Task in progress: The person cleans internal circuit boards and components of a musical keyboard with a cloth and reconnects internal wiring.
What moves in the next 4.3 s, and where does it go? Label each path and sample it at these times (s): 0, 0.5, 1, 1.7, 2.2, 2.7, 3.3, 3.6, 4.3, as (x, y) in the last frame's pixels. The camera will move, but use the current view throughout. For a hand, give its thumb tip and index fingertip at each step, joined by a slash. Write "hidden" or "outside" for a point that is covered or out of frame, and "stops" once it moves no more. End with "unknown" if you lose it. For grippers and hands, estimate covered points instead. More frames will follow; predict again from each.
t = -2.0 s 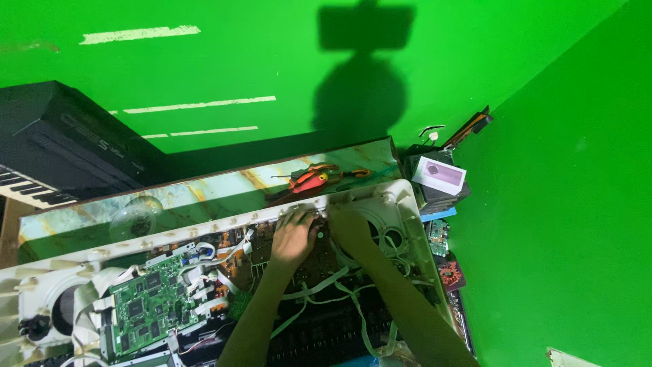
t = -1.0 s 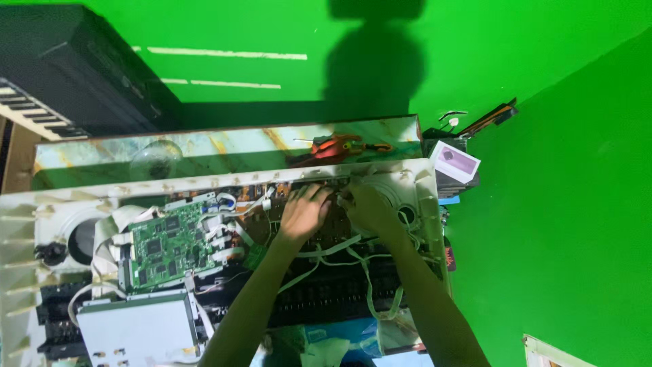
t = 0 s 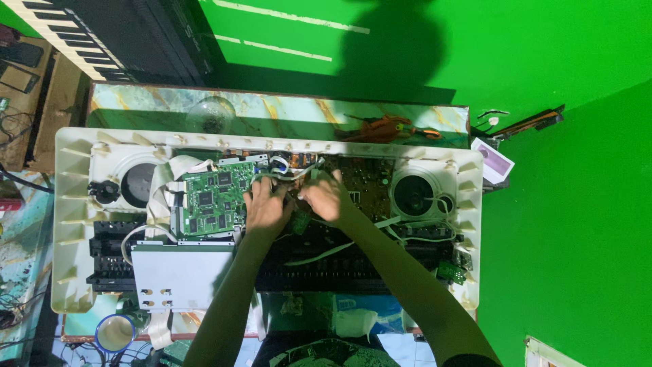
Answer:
right hand: (308, 199)/(304, 197) (310, 198)/(304, 196) (309, 197)/(305, 193) (304, 188)/(301, 180) (304, 196)/(304, 194) (302, 199)/(303, 199) (306, 206)/(304, 203) (305, 197)/(305, 187) (299, 191)/(299, 185)

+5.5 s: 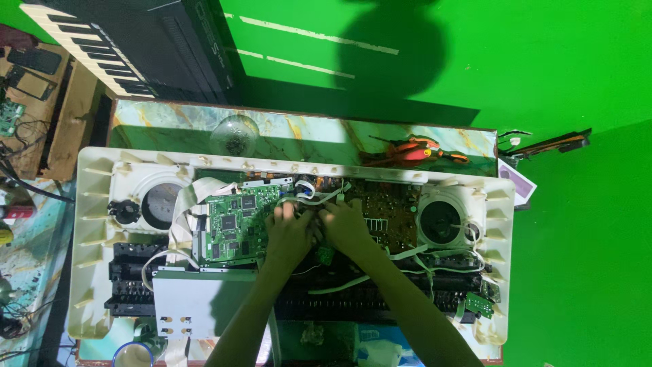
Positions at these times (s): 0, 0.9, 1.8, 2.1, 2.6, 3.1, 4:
left hand: (311, 224)/(312, 211) (306, 232)/(310, 224) stops
right hand: (328, 222)/(324, 215) (329, 232)/(327, 230) (325, 232)/(327, 227) (322, 227)/(325, 224) (325, 225)/(327, 218) (322, 226)/(325, 218) (331, 233)/(331, 231)

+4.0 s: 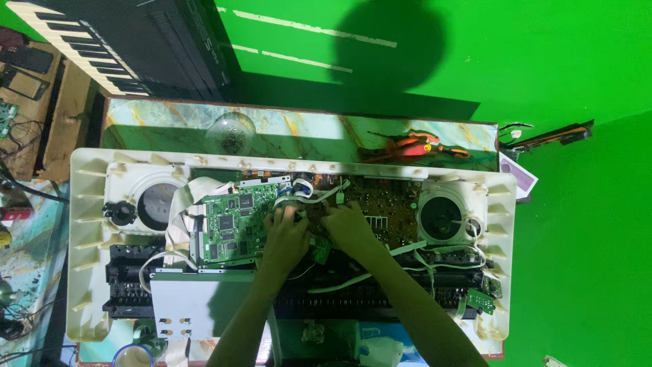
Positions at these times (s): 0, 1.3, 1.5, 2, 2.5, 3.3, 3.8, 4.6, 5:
small white cleaning wad: hidden hidden hidden hidden hidden (321, 241) (319, 273) (354, 329) (364, 355)
left hand: (307, 231)/(308, 221) (307, 231)/(306, 223) (307, 231)/(309, 221) (304, 229)/(304, 219) (304, 229)/(306, 223) (312, 250)/(309, 238) (296, 291)/(296, 280) (326, 346)/(325, 332) (335, 353)/(334, 341)
right hand: (328, 231)/(328, 229) (324, 230)/(324, 227) (323, 220)/(319, 213) (316, 233)/(315, 227) (324, 231)/(324, 231) (318, 248)/(323, 243) (317, 279)/(321, 275) (357, 334)/(357, 327) (368, 356)/(369, 352)

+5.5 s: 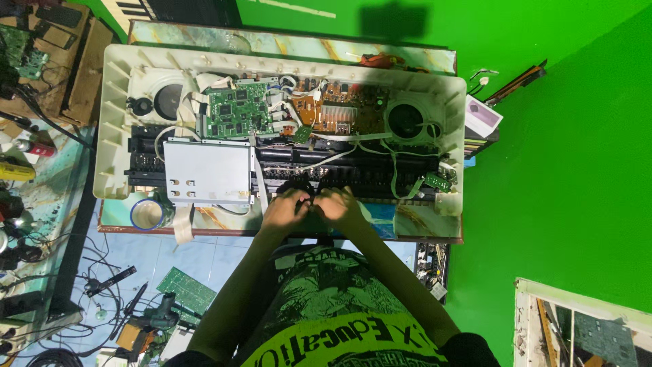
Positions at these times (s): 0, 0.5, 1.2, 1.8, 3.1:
left hand: (308, 203)/(307, 196) (298, 218)/(300, 208) (296, 217)/(302, 208) (320, 214)/(321, 207) (362, 231)/(359, 218)
right hand: (316, 206)/(319, 198) (319, 217)/(322, 214) (317, 224)/(314, 214) (337, 220)/(337, 205) (391, 234)/(410, 215)

